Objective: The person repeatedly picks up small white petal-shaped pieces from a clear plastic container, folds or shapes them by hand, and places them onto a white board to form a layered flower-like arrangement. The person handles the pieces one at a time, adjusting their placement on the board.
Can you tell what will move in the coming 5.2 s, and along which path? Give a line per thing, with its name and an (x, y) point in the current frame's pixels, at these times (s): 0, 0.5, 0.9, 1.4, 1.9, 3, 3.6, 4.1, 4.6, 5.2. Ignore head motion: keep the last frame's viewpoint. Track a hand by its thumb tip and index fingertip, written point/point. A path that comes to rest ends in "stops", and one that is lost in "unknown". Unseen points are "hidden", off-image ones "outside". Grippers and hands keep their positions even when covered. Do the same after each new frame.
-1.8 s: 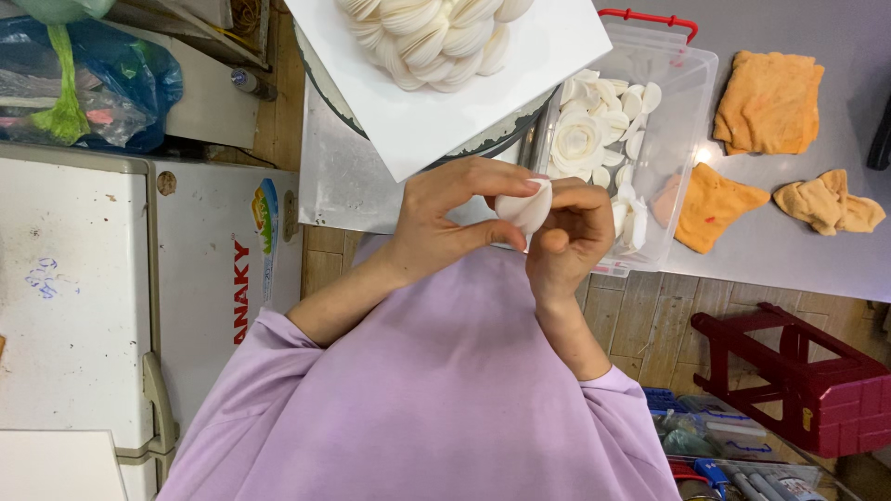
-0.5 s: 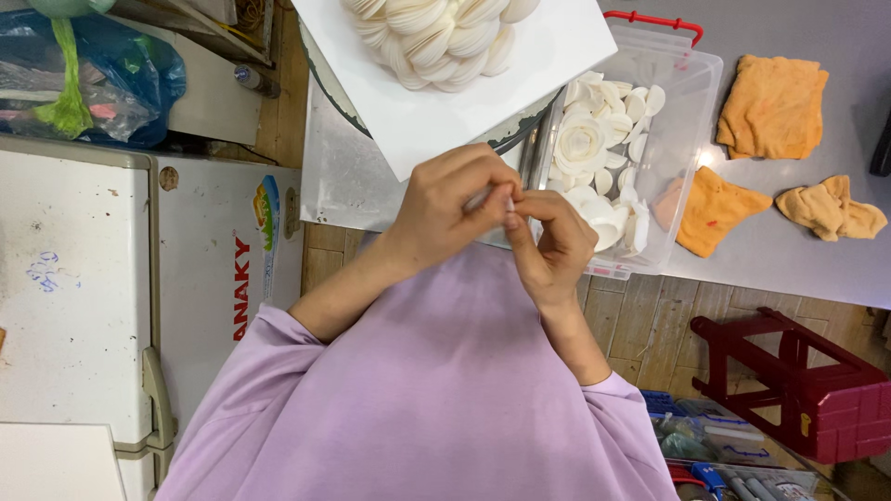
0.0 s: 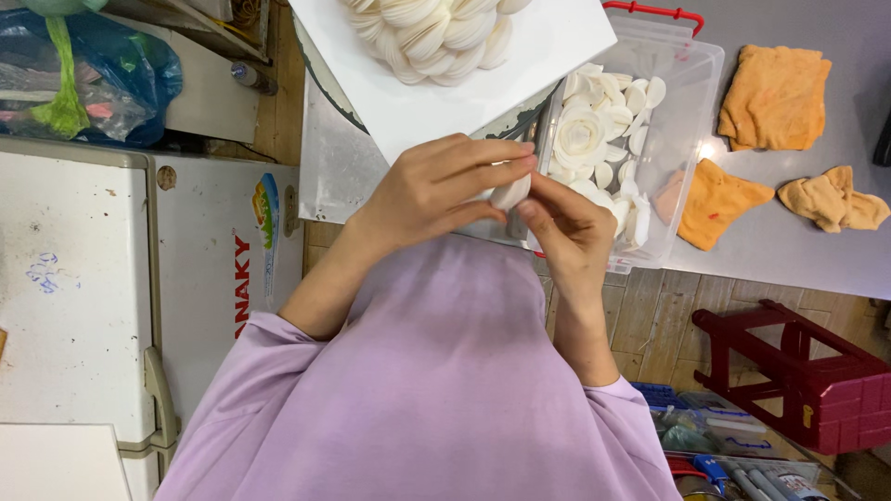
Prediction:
white layered petal piece: (511, 192) (524, 208) (503, 185) (508, 58) (503, 28) outside outside outside outside hidden
petal-covered cake on square white board: (437, 26) (437, 26) (437, 26) (437, 26) (437, 26) (437, 26) (437, 26) (437, 26) (437, 26) outside
round dark-rimmed cake turntable: (434, 50) (434, 50) (434, 50) (434, 50) (434, 50) (434, 50) (434, 50) (434, 50) (434, 50) (409, 21)
left hand: (510, 229)/(530, 163) (494, 254)/(525, 166) (489, 178)/(516, 159) (454, 172)/(457, 121) (460, 176)/(465, 135) (466, 186)/(473, 149) (467, 190)/(475, 158) (466, 190)/(474, 163) (474, 195)/(482, 165) (478, 194)/(490, 165)
right hand: (528, 204)/(530, 171) (533, 222)/(553, 162) (504, 205)/(527, 155) (507, 87)/(535, 38) (491, 53)/(526, 13) (497, 34)/(533, 5) (509, 2)/outside (505, 4)/outside outside (599, 163)/(615, 133)

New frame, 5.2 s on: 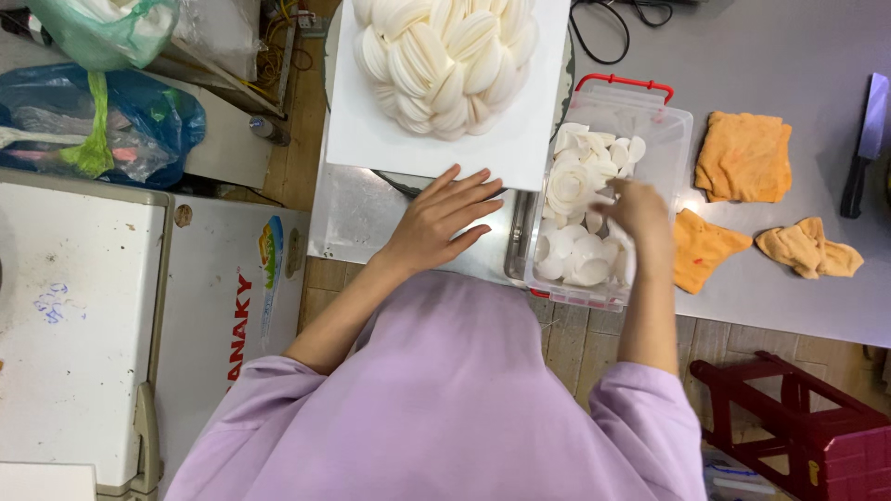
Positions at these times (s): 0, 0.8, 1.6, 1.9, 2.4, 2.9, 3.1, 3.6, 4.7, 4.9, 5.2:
white layered petal piece: hidden hidden (553, 214) (546, 220) (548, 224) (524, 211) (539, 207) (540, 217) (543, 230) (534, 226) (532, 222)
petal-covered cake on square white board: (445, 58) (461, 96) stops
round dark-rimmed cake turntable: (448, 84) (460, 110) stops
left hand: (489, 229)/(500, 204) (497, 224)/(501, 214) (535, 243)/(541, 195) (531, 241)/(540, 199) (535, 243)/(540, 202) (521, 206)/(527, 186) (531, 206)/(533, 183) (535, 229)/(533, 206) (529, 229)/(535, 213) (538, 274)/(531, 215) (532, 229)/(522, 211)
right hand: (591, 207)/(604, 181) (573, 210)/(600, 171) (532, 240)/(570, 193) (523, 259)/(562, 199) (531, 258)/(566, 205) (529, 251)/(550, 196) (537, 225)/(552, 200) (560, 235)/(559, 222) (573, 238)/(555, 238) (565, 238)/(552, 236) (551, 239)/(545, 232)

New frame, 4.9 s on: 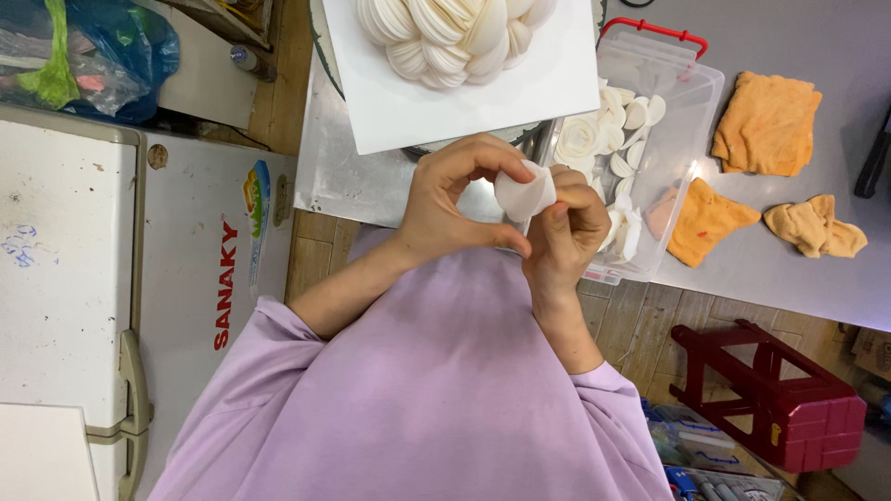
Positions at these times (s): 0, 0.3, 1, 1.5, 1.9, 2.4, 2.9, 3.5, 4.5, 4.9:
white layered petal piece: (525, 192) (524, 188) (524, 189) (530, 188) (526, 184) (529, 173) (528, 199) (528, 200) (514, 201) (523, 218)
left hand: (523, 247)/(523, 180) (522, 196)/(514, 174) (523, 241)/(524, 174) (521, 225)/(527, 176) (521, 193)/(518, 169) (528, 198)/(529, 146) (518, 244)/(537, 174) (511, 248)/(533, 174) (506, 248)/(515, 160) (515, 249)/(530, 185)
right hand: (558, 208)/(544, 204) (542, 208)/(537, 200) (553, 210)/(543, 202) (560, 207)/(550, 199) (551, 202)/(539, 195) (533, 199)/(549, 163) (550, 206)/(542, 160) (546, 232)/(541, 162) (543, 205)/(532, 166) (547, 215)/(524, 168)

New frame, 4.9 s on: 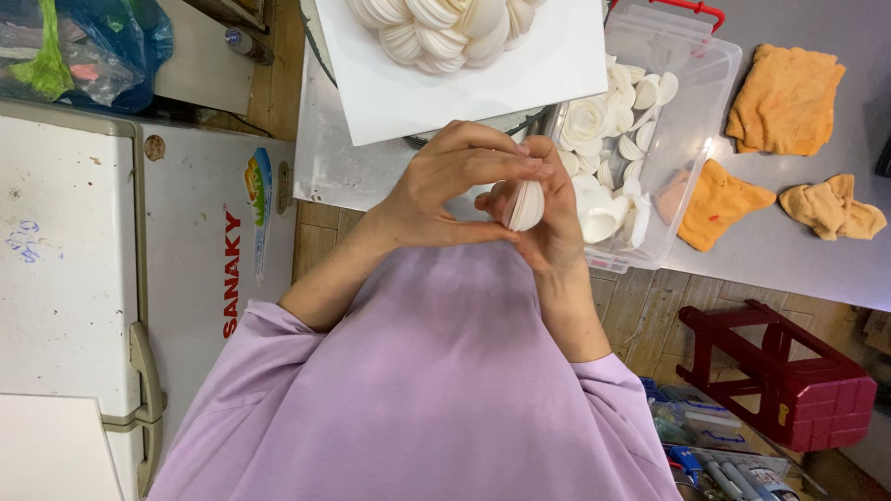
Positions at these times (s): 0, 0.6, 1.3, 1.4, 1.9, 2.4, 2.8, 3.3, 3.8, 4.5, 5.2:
white layered petal piece: (525, 205) (524, 199) (512, 193) (514, 190) (532, 180) (578, 150) (565, 77) outside outside outside outside
petal-covered cake on square white board: (450, 24) (450, 24) (450, 24) (450, 24) outside outside outside outside outside stops
round dark-rimmed cake turntable: (448, 39) (448, 39) (448, 39) (448, 39) (439, 3) outside outside (441, 3) (447, 21) stops
left hand: (517, 237)/(532, 171) (498, 237)/(525, 176) (500, 232)/(520, 140) (496, 235)/(516, 136) (485, 204)/(491, 124) (397, 118)/(393, 111) (397, 104)/(394, 97) (367, 82)/(369, 79) (364, 84)/(367, 80) (365, 87)/(368, 82) (426, 146)/(430, 141)
right hand: (551, 202)/(526, 151) (559, 214)/(542, 136) (501, 219)/(536, 186) (502, 213)/(537, 185) (516, 202)/(581, 163) (556, 173)/(633, 137) (540, 106)/(618, 63) (503, 24)/outside (501, 17)/outside (498, 15)/outside (674, 88)/(692, 67)

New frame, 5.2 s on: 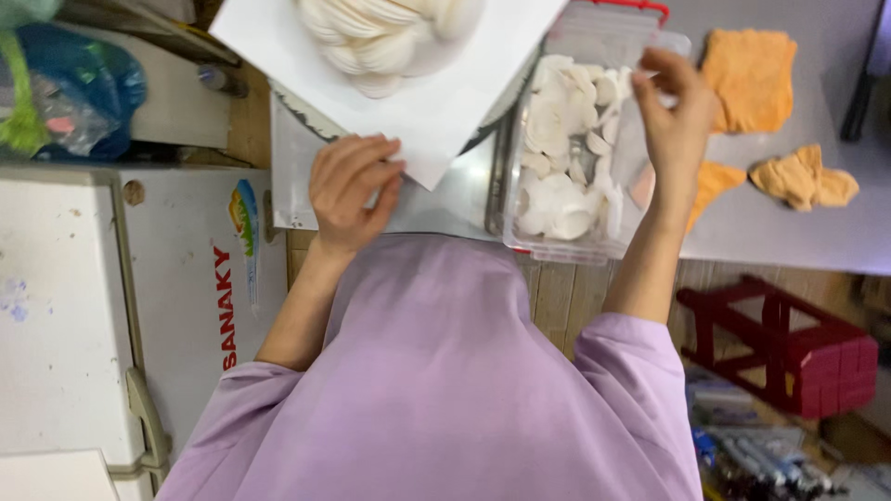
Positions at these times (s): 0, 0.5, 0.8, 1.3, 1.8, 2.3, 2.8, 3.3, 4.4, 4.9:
white layered petal piece: hidden (610, 82) (606, 101) (518, 158) (519, 183) (524, 167) (520, 185) (513, 183) (497, 183) (514, 164)
left hand: (396, 170)/(398, 165) (460, 197)/(462, 193) (463, 193)/(467, 186) (510, 181)/(515, 120) (515, 213)/(519, 160) (504, 177)/(520, 133) (507, 188)/(516, 146) (515, 214)/(522, 159) (489, 184)/(514, 145) (509, 195)/(513, 140)
right hand: (632, 84)/(646, 62) (596, 115)/(601, 94) (598, 117)/(617, 102) (517, 194)/(537, 157) (528, 202)/(541, 169) (523, 183)/(528, 170) (546, 194)/(537, 180) (532, 201)/(537, 165) (519, 183)/(512, 176) (524, 183)/(529, 153)

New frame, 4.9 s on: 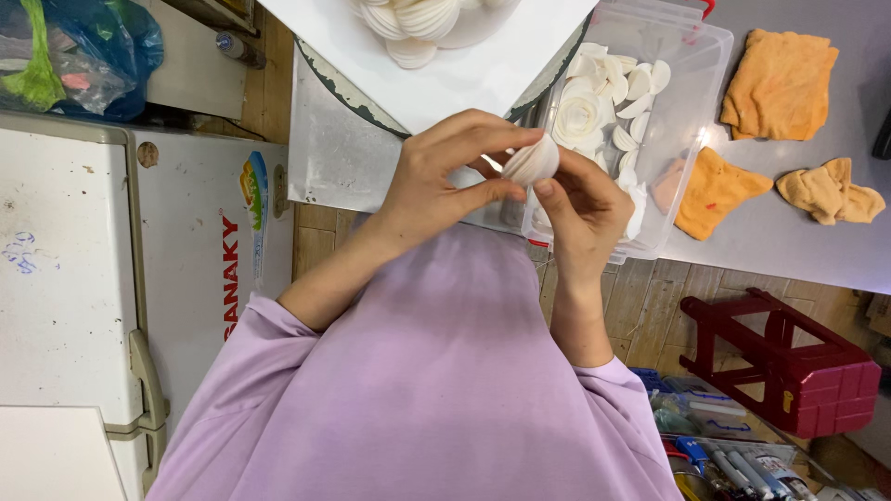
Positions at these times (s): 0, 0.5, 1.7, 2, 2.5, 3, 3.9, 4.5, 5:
white layered petal piece: (532, 160) (532, 170) (515, 176) (511, 179) (528, 185) (526, 182) (524, 191) (520, 213) (521, 203)
left hand: (524, 192)/(534, 135) (528, 207)/(540, 145) (502, 165)/(519, 142) (501, 160)/(506, 157) (517, 212)/(530, 159) (516, 210)/(529, 161) (508, 185)/(508, 171) (504, 215)/(507, 196) (506, 205)/(507, 182)
right hand: (540, 180)/(548, 151) (541, 191)/(548, 154) (517, 183)/(522, 165) (513, 189)/(515, 171) (526, 201)/(541, 164) (529, 200)/(541, 174) (517, 217)/(535, 176) (531, 213)/(547, 201) (529, 208)/(546, 194)

